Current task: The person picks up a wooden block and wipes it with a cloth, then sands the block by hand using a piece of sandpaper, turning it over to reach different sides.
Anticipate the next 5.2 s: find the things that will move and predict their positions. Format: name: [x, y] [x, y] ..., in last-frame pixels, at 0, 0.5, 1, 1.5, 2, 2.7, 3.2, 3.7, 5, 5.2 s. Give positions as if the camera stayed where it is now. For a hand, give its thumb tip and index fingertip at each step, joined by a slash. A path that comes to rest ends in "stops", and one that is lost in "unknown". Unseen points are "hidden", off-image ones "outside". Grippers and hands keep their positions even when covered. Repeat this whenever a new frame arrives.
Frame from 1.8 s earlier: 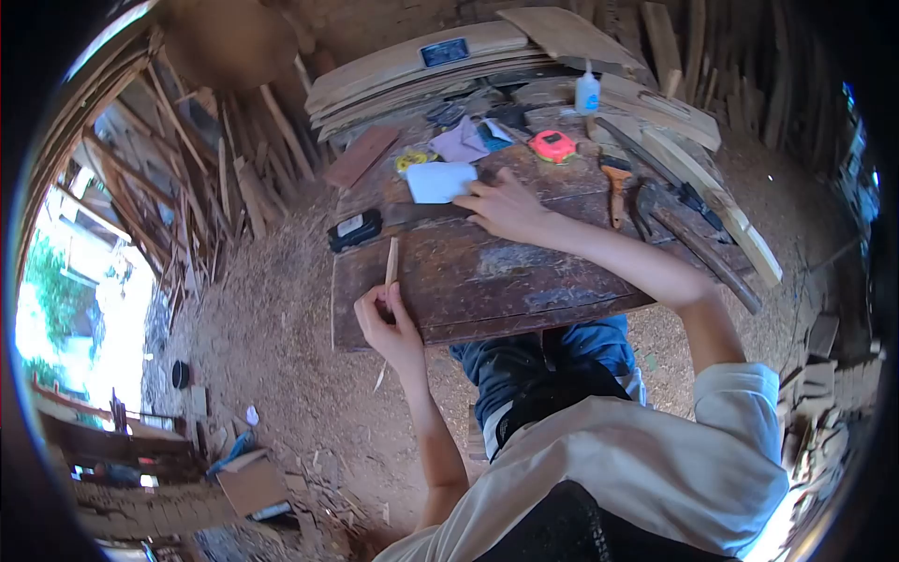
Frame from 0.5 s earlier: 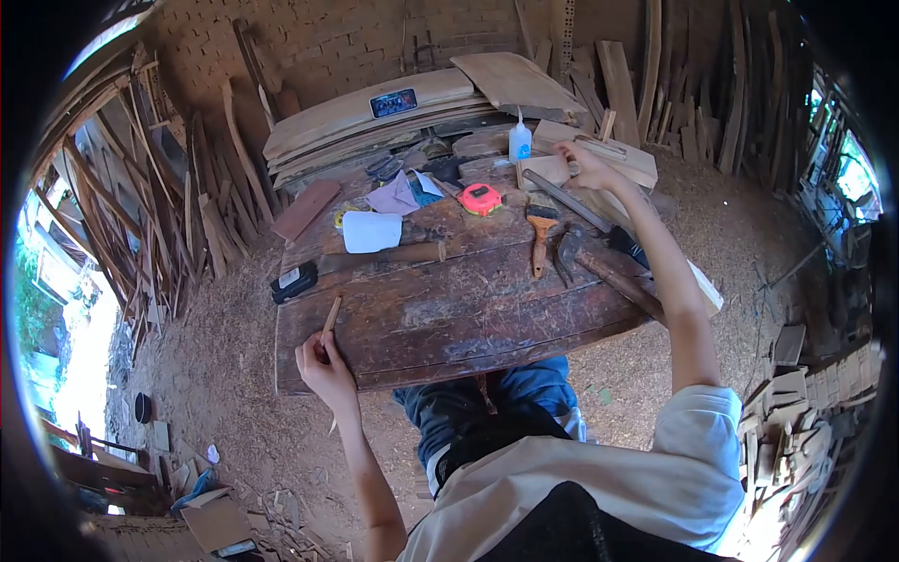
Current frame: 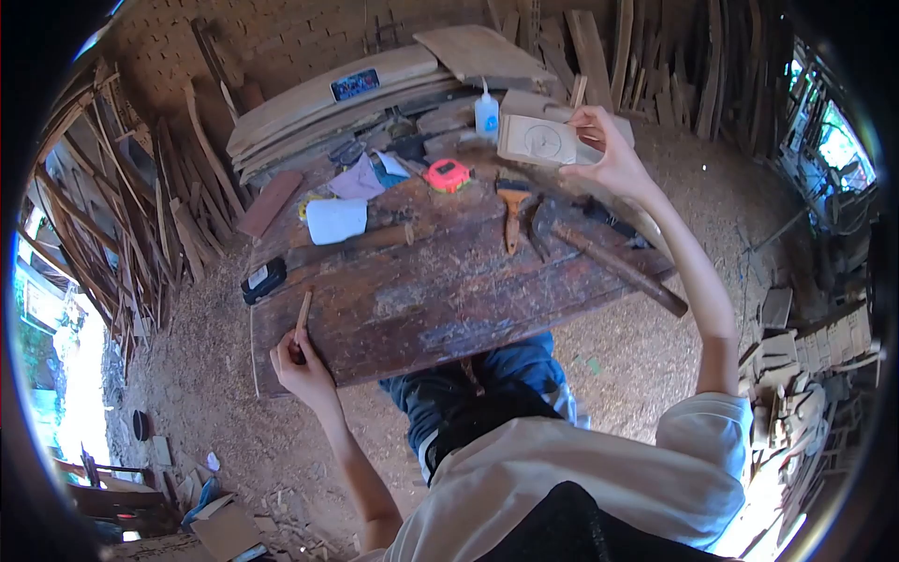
carved wooden block: [538, 140] [452, 269] [454, 283] [452, 282] [479, 277] [460, 282] [478, 279] [422, 289] stops
pale purple cloth: [355, 180] [355, 180] [361, 178] [331, 157] [433, 275] [414, 283] [438, 282] [457, 276] stops
left hand: [299, 331]/[294, 334] [304, 314]/[288, 307] [356, 183]/[332, 174] [331, 178]/[322, 179] [481, 304]/[465, 261] [440, 293]/[432, 264] [470, 300]/[468, 268] [500, 279]/[490, 254] [495, 284]/[485, 259] [486, 297]/[482, 270]
right hand: [566, 172]/[574, 119] [485, 291]/[481, 245] [485, 304]/[478, 255] [483, 306]/[482, 251] [483, 304]/[489, 239] [480, 307]/[491, 238] [485, 301]/[496, 237] stops

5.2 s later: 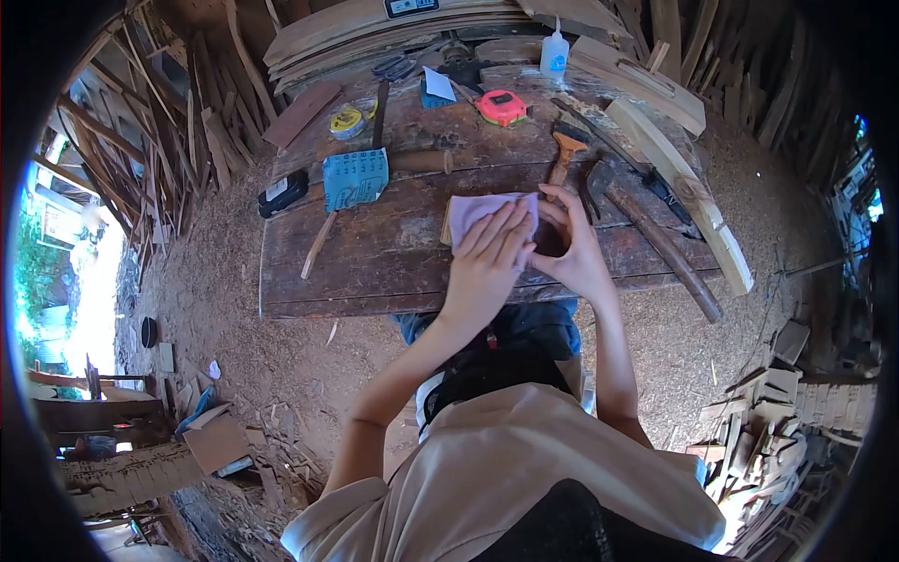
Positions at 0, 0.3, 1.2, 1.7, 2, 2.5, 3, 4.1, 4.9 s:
carved wooden block: [448, 225] [504, 233] [526, 222] [457, 207] [457, 210] [494, 221] [533, 233] [553, 229] [545, 219]
pale purple cloth: [487, 219] [483, 208] [481, 195] [494, 198] [494, 206] [480, 203] [499, 197] [533, 197] [526, 194]
left hand: [524, 248]/[525, 218] [487, 218]/[488, 201] [514, 227]/[511, 189] [536, 232]/[528, 195] [549, 227]/[544, 190] [542, 225]/[540, 193] [519, 224]/[516, 181] [539, 215]/[530, 170] [537, 213]/[541, 177]
right hand: [523, 252]/[546, 186] [521, 248]/[532, 218] [522, 247]/[535, 205] [526, 245]/[535, 202] [530, 245]/[536, 203] [527, 244]/[535, 204] [539, 234]/[539, 211] [566, 215]/[561, 190] [564, 216]/[559, 195]

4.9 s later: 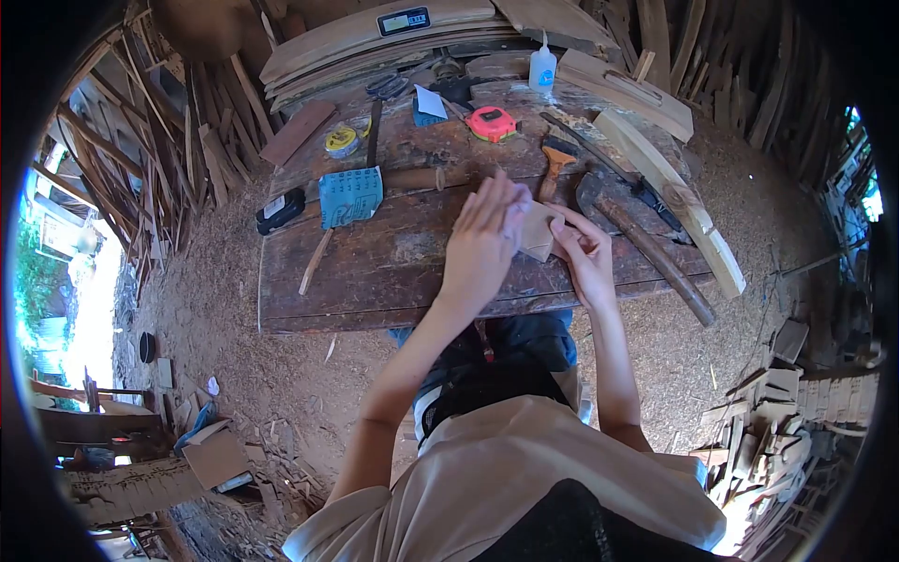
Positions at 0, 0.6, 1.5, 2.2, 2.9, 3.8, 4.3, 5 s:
carved wooden block: [535, 232] [498, 211] [473, 234] [461, 225] [443, 241] [483, 227] [458, 245] [463, 246]
pale purple cloth: [515, 208] [565, 245] [435, 245] [432, 248] [413, 265] [476, 283] [437, 283] [449, 286]
left hand: [527, 226]/[530, 191] [565, 249]/[562, 205] [419, 219]/[420, 188] [413, 231]/[422, 197] [387, 262]/[396, 218] [479, 273]/[449, 219] [422, 263]/[392, 217] [441, 269]/[419, 218]
right hand: [554, 228]/[548, 207] [558, 235]/[557, 204] [469, 243]/[485, 195] [465, 238]/[485, 186] [436, 264]/[463, 195] [499, 226]/[471, 218] [481, 234]/[449, 233] [481, 241]/[455, 228]

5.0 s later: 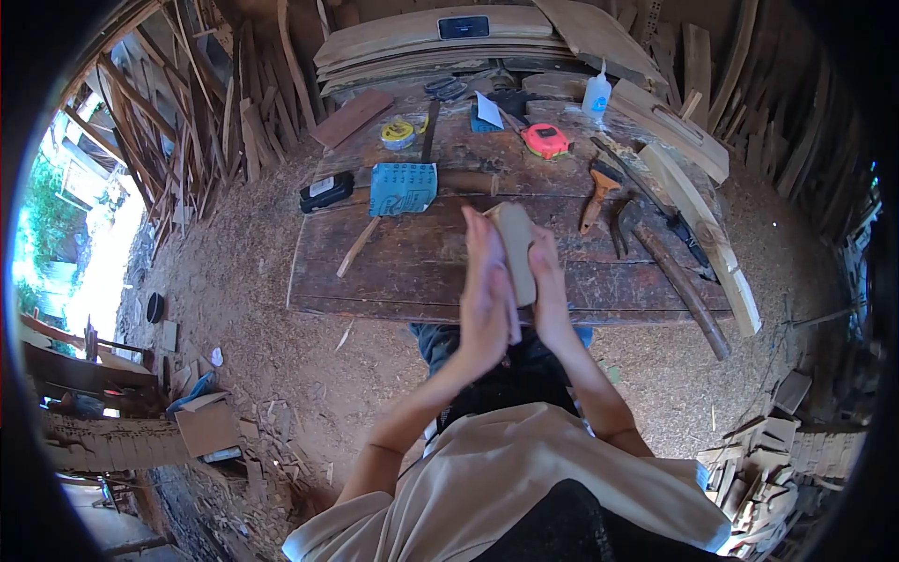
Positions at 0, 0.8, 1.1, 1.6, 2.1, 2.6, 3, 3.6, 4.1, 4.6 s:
carved wooden block: [515, 251] [505, 293] [516, 304] [522, 286] [519, 295] [528, 289] [518, 295] [521, 280] [548, 255] [540, 263]
pale purple cloth: [501, 287] [472, 264] [472, 273] [486, 259] [478, 268] [475, 284] [487, 250] [474, 262] [493, 265] [486, 276]
left hand: [498, 269]/[480, 218] [453, 232]/[456, 193] [477, 235]/[505, 220] [480, 252]/[488, 216] [475, 244]/[489, 219] [462, 254]/[495, 229] [456, 245]/[472, 232] [445, 243]/[487, 235] [488, 266]/[507, 264] [480, 265]/[499, 264]
right hand: [536, 249]/[508, 234] [510, 286]/[500, 250] [528, 282]/[504, 283] [552, 255]/[551, 237] [514, 325]/[526, 271] [519, 303]/[548, 248] [504, 302]/[523, 239] [516, 283]/[541, 233] [557, 248]/[588, 207] [545, 259]/[571, 214]

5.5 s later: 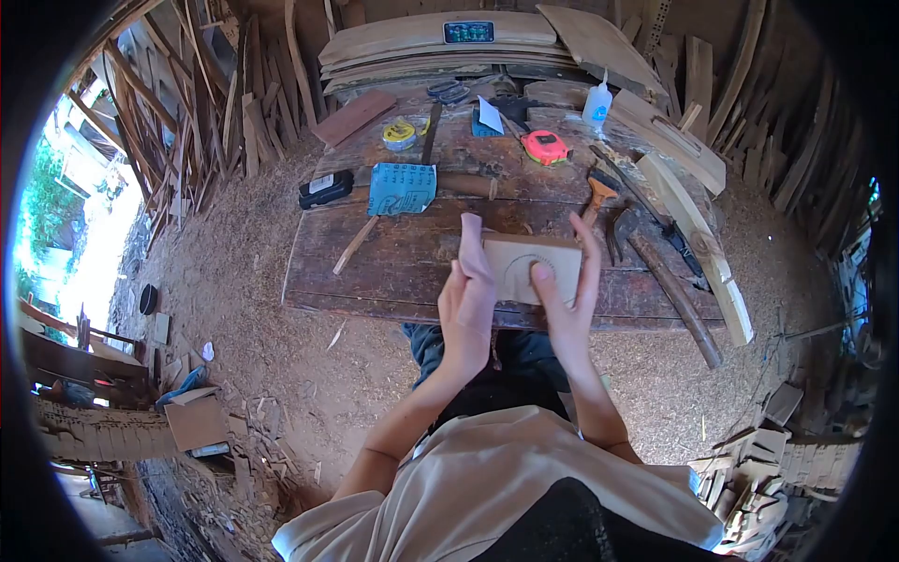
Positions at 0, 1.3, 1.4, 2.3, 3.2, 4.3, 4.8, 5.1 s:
carved wooden block: [531, 270] [505, 253] [507, 250] [485, 287] [506, 289] [515, 312] [514, 309] [514, 290]
pale purple cloth: [475, 257] [480, 266] [482, 268] [448, 268] [456, 246] [470, 280] [468, 284] [466, 275]
left hand: [455, 257]/[477, 237] [497, 289]/[499, 259] [487, 288]/[484, 261] [459, 265]/[452, 226] [442, 254]/[451, 217] [460, 262]/[488, 246] [456, 261]/[489, 248] [449, 265]/[484, 249]
right hand: [535, 265]/[570, 221] [511, 275]/[532, 215] [511, 273]/[534, 214] [506, 295]/[497, 271] [513, 308]/[522, 263] [526, 322]/[517, 281] [524, 308]/[527, 281] [523, 289]/[540, 249]

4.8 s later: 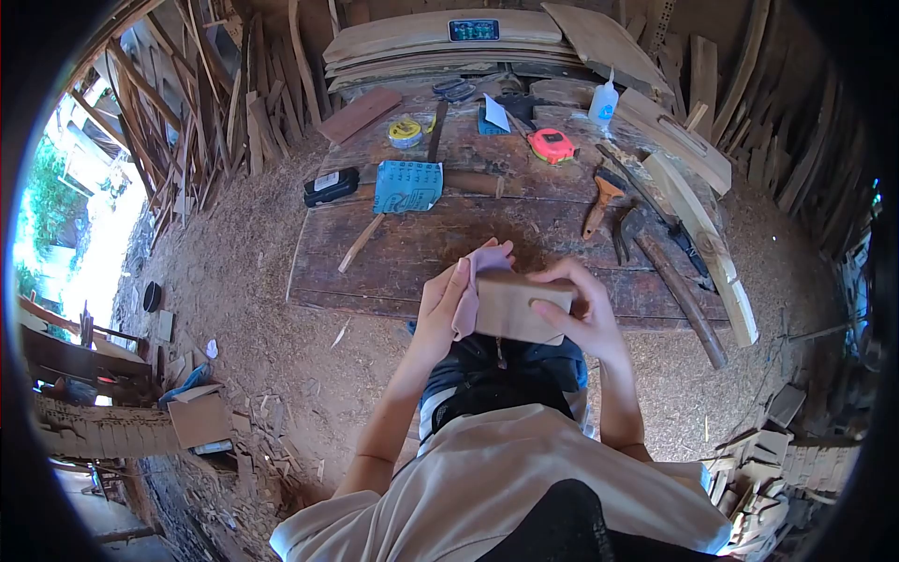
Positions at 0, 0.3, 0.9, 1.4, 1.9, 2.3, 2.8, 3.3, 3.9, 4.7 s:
carved wooden block: [521, 308] [521, 289] [522, 277] [503, 305] [503, 313] [522, 318] [502, 296] [495, 293] [488, 297] [485, 331]
pale purple cloth: [475, 282] [473, 274] [472, 278] [471, 271] [477, 272] [487, 299] [462, 324] [471, 252] [457, 266] [439, 285]
left hand: [463, 259]/[496, 246] [456, 264]/[491, 248] [437, 269]/[462, 241] [451, 268]/[473, 254] [443, 255]/[465, 236] [475, 274]/[501, 258] [458, 273]/[499, 247] [448, 268]/[475, 237] [491, 311]/[497, 283] [417, 273]/[421, 241]
right hand: [532, 307]/[535, 280] [530, 288]/[548, 248] [509, 296]/[553, 239] [489, 326]/[515, 240] [493, 335]/[506, 269] [509, 336]/[516, 301] [501, 308]/[514, 266] [490, 317]/[526, 242] [498, 319]/[510, 238] [493, 341]/[488, 279]

